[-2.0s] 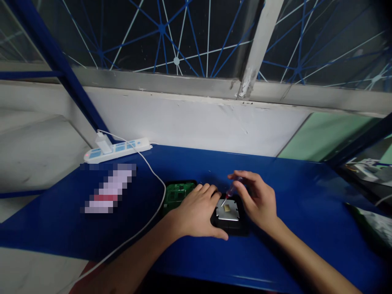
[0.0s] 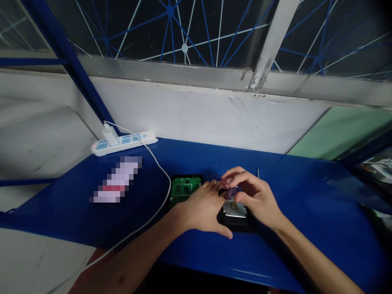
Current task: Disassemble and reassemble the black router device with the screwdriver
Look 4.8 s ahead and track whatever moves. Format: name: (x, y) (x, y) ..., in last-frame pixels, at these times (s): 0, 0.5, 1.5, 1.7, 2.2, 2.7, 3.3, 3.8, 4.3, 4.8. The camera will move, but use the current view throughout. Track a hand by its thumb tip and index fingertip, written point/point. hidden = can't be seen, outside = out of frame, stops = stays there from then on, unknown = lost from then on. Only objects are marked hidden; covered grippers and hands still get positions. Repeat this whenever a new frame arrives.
right hand: (231, 192)/(229, 187) (237, 195)/(232, 191) (240, 186)/(231, 185) (242, 197)/(234, 191) (239, 195)/(237, 191) (241, 204)/(238, 194) (243, 186)/(234, 182) (243, 189)/(237, 186) (244, 189)/(236, 187) (243, 183)/(233, 182)

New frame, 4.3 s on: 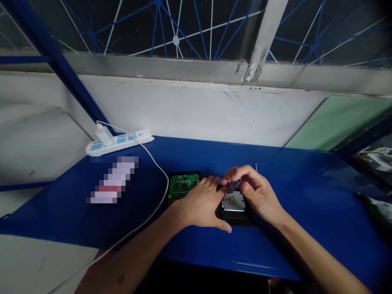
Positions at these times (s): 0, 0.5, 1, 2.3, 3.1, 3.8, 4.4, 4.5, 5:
screwdriver with translucent purple and red handle: (230, 188) (229, 187) (229, 187) (234, 177) (235, 174) (246, 168) hidden hidden hidden
left hand: (232, 235)/(230, 191) (232, 235)/(228, 193) (232, 234)/(229, 191) (223, 217)/(223, 189) (205, 178)/(215, 177) (215, 179)/(214, 182) (211, 179)/(212, 181) (211, 180)/(213, 180) (220, 190)/(223, 183)
right hand: (240, 184)/(232, 182) (239, 178)/(229, 177) (240, 178)/(231, 178) (244, 164)/(241, 161) (248, 163)/(245, 160) (265, 154)/(263, 151) (244, 164)/(243, 163) (244, 167)/(243, 165) (237, 177)/(239, 171)

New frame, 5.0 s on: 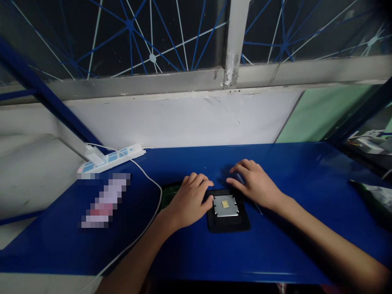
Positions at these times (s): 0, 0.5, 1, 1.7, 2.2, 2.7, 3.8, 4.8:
silver metal plate with yellow pad: (225, 206) (225, 205) (226, 202) (225, 193) (224, 190) (224, 189) (230, 203) (223, 188)
left hand: (211, 197)/(214, 190) (227, 239)/(220, 196) (227, 231)/(222, 188) (222, 204)/(221, 183) (220, 200)/(219, 180) (219, 199)/(218, 179) (241, 224)/(229, 188) (220, 199)/(215, 179)
right hand: (228, 181)/(230, 174) (230, 223)/(225, 197) (230, 215)/(226, 193) (229, 206)/(227, 183) (229, 202)/(226, 179) (230, 202)/(228, 177) (223, 215)/(220, 187) (229, 197)/(227, 177)

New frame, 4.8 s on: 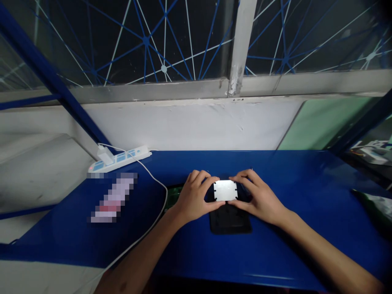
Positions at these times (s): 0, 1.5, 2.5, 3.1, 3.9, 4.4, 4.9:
silver metal plate with yellow pad: (225, 190) (229, 196) (225, 192) (226, 191) (227, 200) (228, 207) (228, 208)
left hand: (222, 202)/(219, 182) (234, 212)/(226, 185) (226, 206)/(222, 183) (222, 204)/(220, 183) (226, 213)/(221, 194) (229, 223)/(223, 201) (227, 224)/(222, 203)
right hand: (232, 200)/(230, 180) (228, 221)/(226, 179) (231, 203)/(229, 184) (233, 202)/(230, 181) (238, 184)/(234, 181) stops

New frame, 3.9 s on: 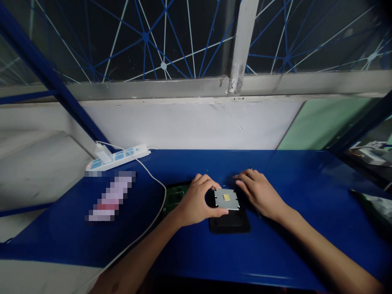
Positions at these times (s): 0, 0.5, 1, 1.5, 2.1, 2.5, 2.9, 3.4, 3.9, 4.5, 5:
screwdriver with translucent purple and red handle: hidden hidden hidden hidden hidden hidden (237, 178) (233, 179) (231, 179) (243, 175) (249, 178)
silver metal plate with yellow pad: (227, 199) (228, 207) stops
left hand: (225, 213)/(221, 194) (229, 222)/(222, 201) (226, 223)/(221, 202) (227, 224)/(221, 202) (228, 222)/(221, 202) (214, 188)/(216, 187) (199, 172)/(205, 176) (204, 175)/(209, 180) (206, 177)/(211, 181) (218, 188)/(222, 187) (221, 189)/(228, 196)
right hand: (238, 183)/(233, 180) (237, 185)/(236, 180) (237, 185)/(236, 179) (239, 184)/(239, 178) (239, 183)/(240, 180) (247, 172)/(249, 166) (249, 173)/(251, 163) (240, 178)/(241, 173) (239, 179)/(240, 173) (253, 166)/(255, 160) (256, 165)/(253, 160)

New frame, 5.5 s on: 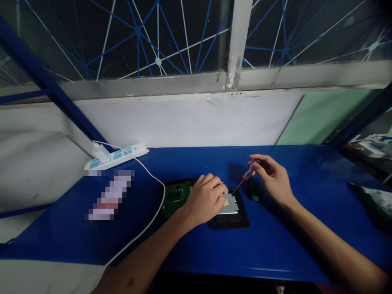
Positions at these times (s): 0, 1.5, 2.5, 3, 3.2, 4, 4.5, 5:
screwdriver with translucent purple and red handle: (246, 176) (241, 180) (239, 182) (241, 182) (241, 181) stops
left hand: (219, 191)/(225, 196) (225, 198)/(226, 193) (231, 242)/(224, 191) stops
right hand: (252, 163)/(250, 158) (247, 178)/(244, 162) (246, 180)/(242, 164) (245, 180)/(243, 166) (247, 179)/(243, 162) (248, 179)/(244, 161) (246, 180)/(243, 162) (247, 180)/(242, 165)

